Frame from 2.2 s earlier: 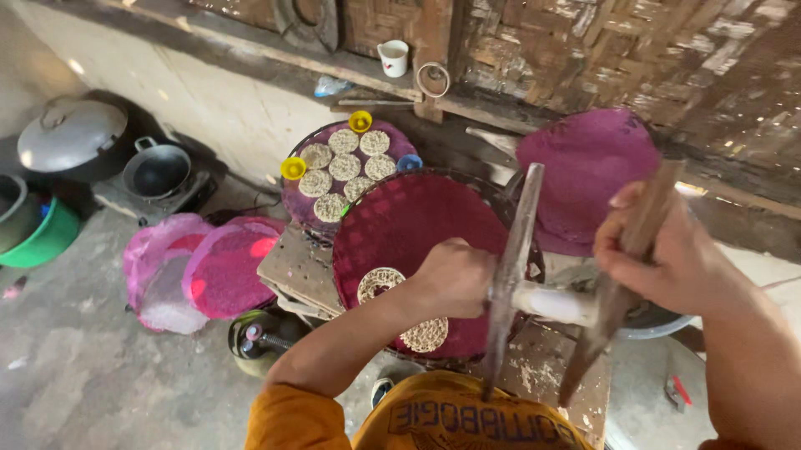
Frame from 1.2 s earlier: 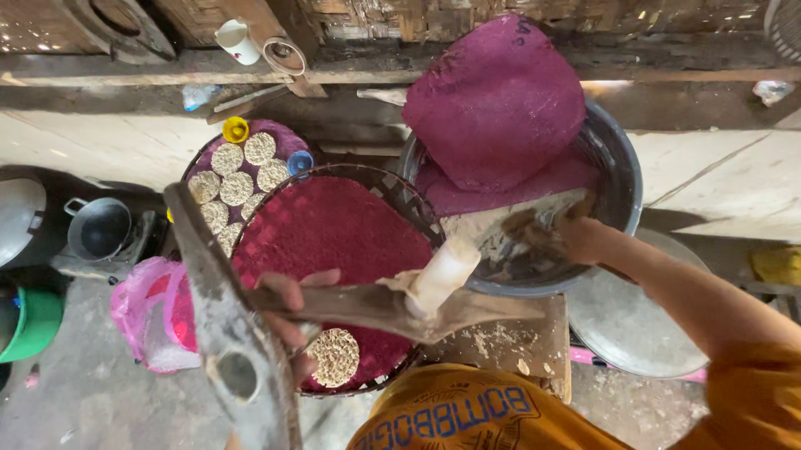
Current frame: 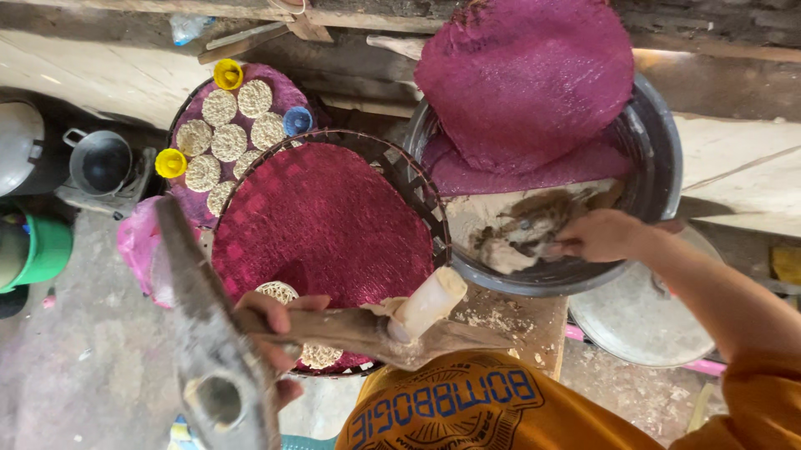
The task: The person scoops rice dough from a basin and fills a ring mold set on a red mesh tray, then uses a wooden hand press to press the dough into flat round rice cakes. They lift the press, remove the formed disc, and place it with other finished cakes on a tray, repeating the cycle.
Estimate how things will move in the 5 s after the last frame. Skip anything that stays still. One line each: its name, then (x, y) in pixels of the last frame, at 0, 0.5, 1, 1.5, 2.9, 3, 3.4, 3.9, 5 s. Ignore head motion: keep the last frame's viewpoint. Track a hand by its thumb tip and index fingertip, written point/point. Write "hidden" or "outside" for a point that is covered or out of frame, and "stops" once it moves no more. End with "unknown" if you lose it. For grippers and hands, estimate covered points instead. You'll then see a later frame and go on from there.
wooden press handle with metal barrel: (218, 397) (496, 245) (504, 210) (493, 192) (467, 187) (460, 185) (495, 194) (465, 179) (493, 166)
wooden press handle with white plunger: (394, 337) (526, 266) (495, 274) (492, 260) (491, 270) (487, 267) (482, 259) (478, 254) (507, 235)
wooden-handled spatula: (576, 244) (627, 228) (661, 209) (671, 159) (655, 156) (646, 169) (679, 174) (664, 187) (588, 221)
left hand: (304, 389)/(289, 355) (494, 255)/(499, 216) (499, 223)/(502, 192) (490, 203)/(483, 173) (480, 198)/(485, 160) (476, 191)/(484, 158) (490, 200)/(489, 179) (481, 182)/(483, 157) (489, 161)/(481, 147)
right hand: (568, 253)/(564, 246) (655, 226)/(618, 232) (577, 228)/(556, 209) (632, 188)/(650, 167) (621, 164)/(646, 150) (614, 178)/(636, 163) (611, 197)/(626, 185) (650, 198)/(662, 181) (567, 216)/(583, 210)

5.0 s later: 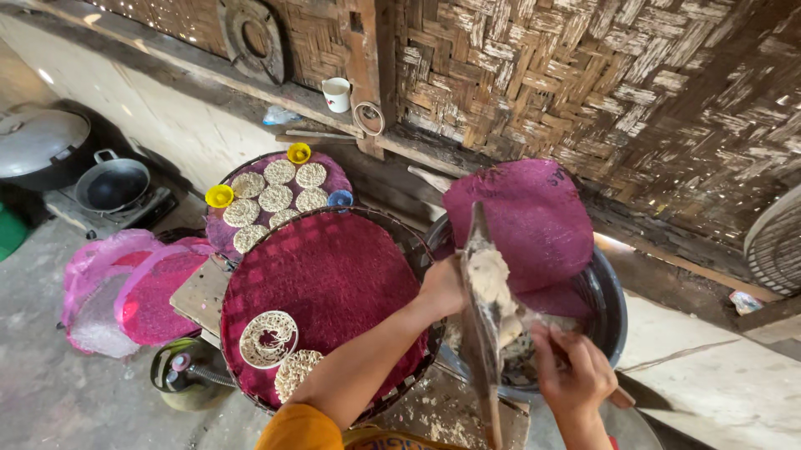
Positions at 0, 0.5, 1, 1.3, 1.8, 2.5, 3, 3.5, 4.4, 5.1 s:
wooden press handle with metal barrel: (482, 285) (474, 276) (339, 256) (330, 327) (349, 315) (323, 344) (367, 308) (377, 338) (316, 284) (223, 428)
wooden press handle with white plunger: (482, 350) (477, 354) (452, 352) (473, 309) (353, 308) (374, 287) (401, 275) (408, 309) (352, 272) (165, 387)
wooden-handled spatula: (557, 347) (539, 353) (548, 389) stops
left hand: (481, 280)/(475, 268) (477, 284)/(469, 267) (385, 292)/(389, 229) (338, 356)/(359, 291) (346, 338)/(343, 307) (253, 280)/(266, 165) (272, 197)/(294, 183) (260, 237)/(274, 229) (335, 309)/(333, 266) (196, 353)/(199, 320)
right hand: (540, 337)/(554, 334) (543, 354)/(554, 345) (504, 351)/(467, 343) (484, 354)/(459, 276) (364, 385)/(351, 311) (448, 379)/(395, 357) (454, 316)/(432, 315) (482, 363)/(475, 356) (370, 337)/(345, 309) (381, 347)/(366, 332)

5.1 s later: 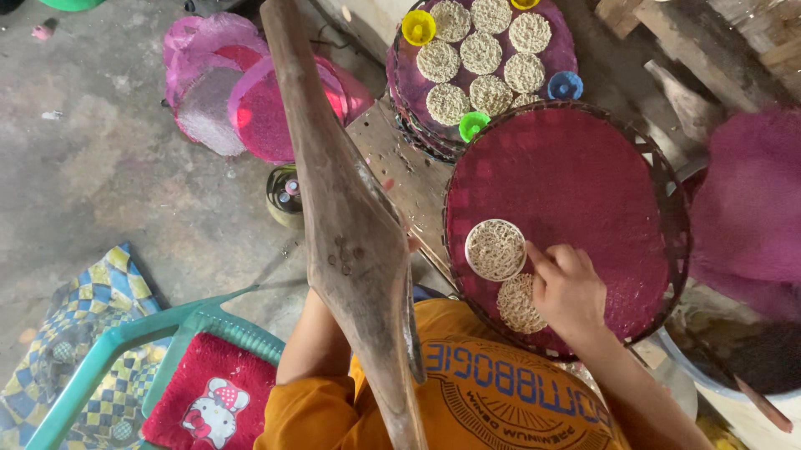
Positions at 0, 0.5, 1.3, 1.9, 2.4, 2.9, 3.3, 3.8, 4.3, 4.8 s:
wooden press handle with metal barrel: (408, 300) (415, 308) hidden hidden hidden hidden (438, 189) (548, 187) (544, 198) (543, 165)
wooden press handle with white plunger: (355, 244) (366, 237) (376, 234) (379, 235) (373, 233) (407, 222) (496, 192) (624, 161) (592, 183) (581, 152)
white ring mold: (496, 249) (494, 248) (497, 248) (502, 248) (505, 234) (499, 188) stops
left hand: (390, 223)/(387, 185) (402, 220)/(398, 179) (407, 215)/(400, 168) (408, 214)/(397, 164) (406, 215)/(392, 161) (419, 225)/(410, 163) (466, 208)/(459, 161) outside (464, 30)/(526, 21) outside
right hand: (541, 266)/(529, 245) (527, 253)/(535, 259) (528, 248)/(540, 254) (536, 246)/(545, 250) (538, 233)/(547, 237) (528, 186)/(537, 188) (544, 222)/(526, 208) (666, 206)/(566, 228) (632, 206)/(581, 230) (614, 183)/(588, 213)

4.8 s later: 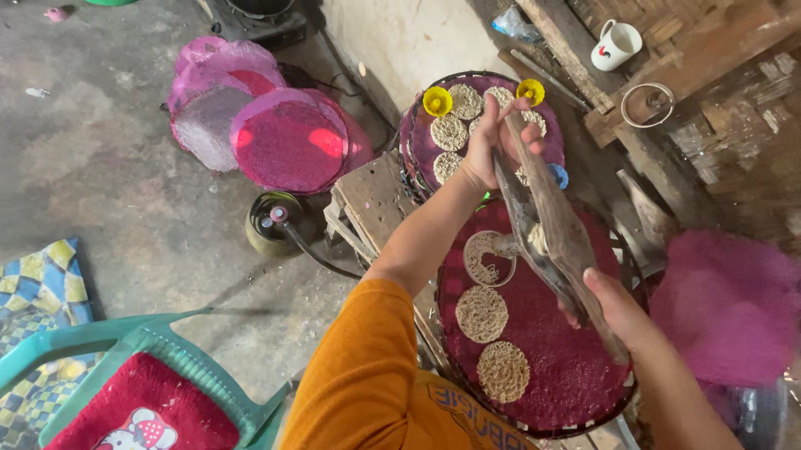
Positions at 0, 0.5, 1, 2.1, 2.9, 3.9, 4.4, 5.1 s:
wooden press handle with metal barrel: (528, 240) (505, 253) (547, 250) (360, 327) hidden (553, 363) (547, 340) (551, 355)
wooden press handle with white plunger: (563, 235) (533, 251) (581, 247) (311, 265) (375, 284) (580, 375) (570, 350) (576, 377)
white ring mold: (489, 257) (489, 257) (489, 257) (524, 251) (558, 374) stops
left hand: (487, 84)/(533, 96) (461, 104)/(501, 123) (491, 142)/(545, 144) (361, 264)/(357, 234) (415, 292)/(409, 258) (547, 209)/(586, 238) (551, 188)/(581, 223) (548, 317)/(523, 346)
right hand: (587, 269)/(560, 291) (559, 294)/(545, 313) (599, 297)/(567, 316) (540, 250)/(546, 252) (555, 364)/(560, 357) (603, 417)/outside (577, 402)/(567, 423) (593, 444)/(566, 443)

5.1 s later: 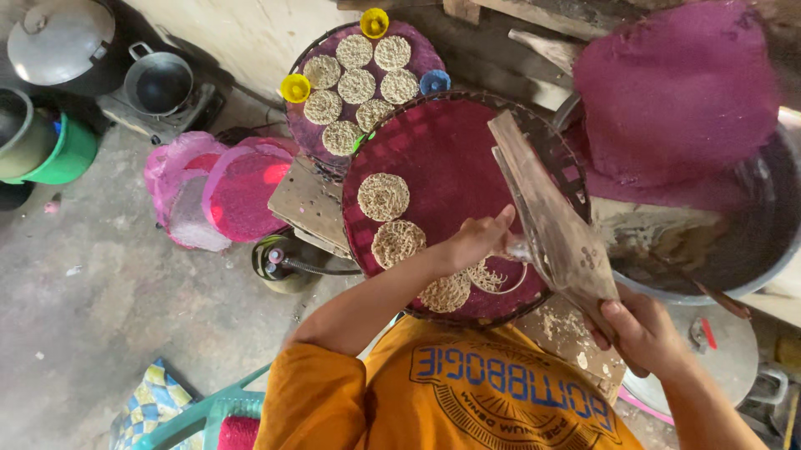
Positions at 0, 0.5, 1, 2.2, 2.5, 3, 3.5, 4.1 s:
wooden press handle with metal barrel: (536, 244) (562, 218) (626, 263) (393, 267) (385, 292) (392, 309) (399, 306) (416, 293)
wooden press handle with white plunger: (569, 250) (593, 203) (718, 309) (518, 284) (511, 290) (514, 297) (521, 296) (522, 291)
wooden-handled spatula: (701, 288) (701, 288) hidden (681, 253) (628, 235) (615, 251) (605, 235) (621, 259)
left hand: (512, 212)/(513, 249) (572, 237)/(554, 219) (583, 261)/(588, 244) (441, 275)/(440, 221) (428, 284)/(418, 231) (437, 294)/(424, 242) (440, 289)/(429, 236) (457, 284)/(448, 232)
right hand: (608, 302)/(591, 314) (620, 267)/(612, 273) (723, 261)/(738, 253) (674, 259)/(662, 238) (625, 233)/(596, 210) (599, 261)/(577, 247) (616, 243)/(611, 241) (622, 263)/(610, 258)

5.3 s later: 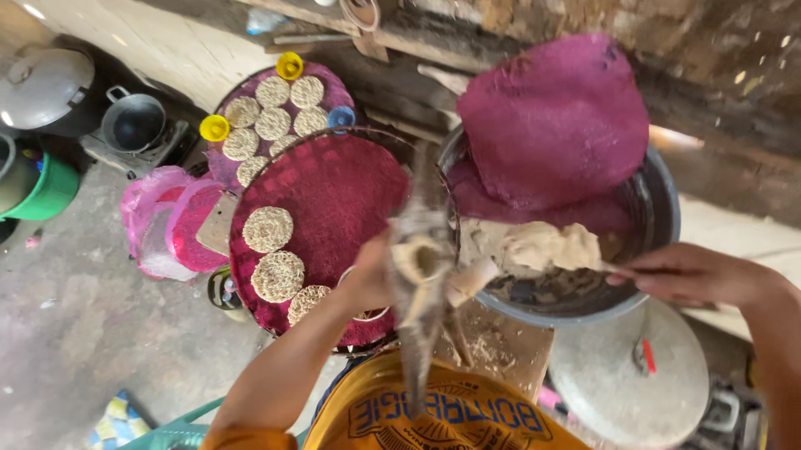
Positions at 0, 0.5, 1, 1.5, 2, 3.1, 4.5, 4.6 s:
wooden press handle with metal barrel: (423, 262) (502, 255) (474, 215) (500, 235) (492, 224) (496, 224) (504, 199) (490, 188)
wooden press handle with white plunger: (451, 306) (470, 315) (487, 284) (491, 299) (491, 294) (485, 294) (505, 275) (501, 271)
wooden-handled spatula: (613, 269) (646, 211) (627, 214) (634, 228) (654, 210) (624, 221) (580, 265) (568, 269)
left hand: (429, 292)/(429, 248) (501, 273)/(500, 245) (487, 222)/(486, 198) (496, 237)/(493, 213) (492, 229)/(485, 210) (495, 239)/(488, 218) (501, 201)/(491, 189) (501, 201)/(491, 192)
right hand: (635, 285)/(610, 281) (618, 243)/(606, 215) (617, 225)/(639, 204) (571, 232)/(557, 222) (615, 217)/(637, 206) (550, 234)/(561, 233) (570, 261)/(583, 251) (575, 265)/(584, 253)

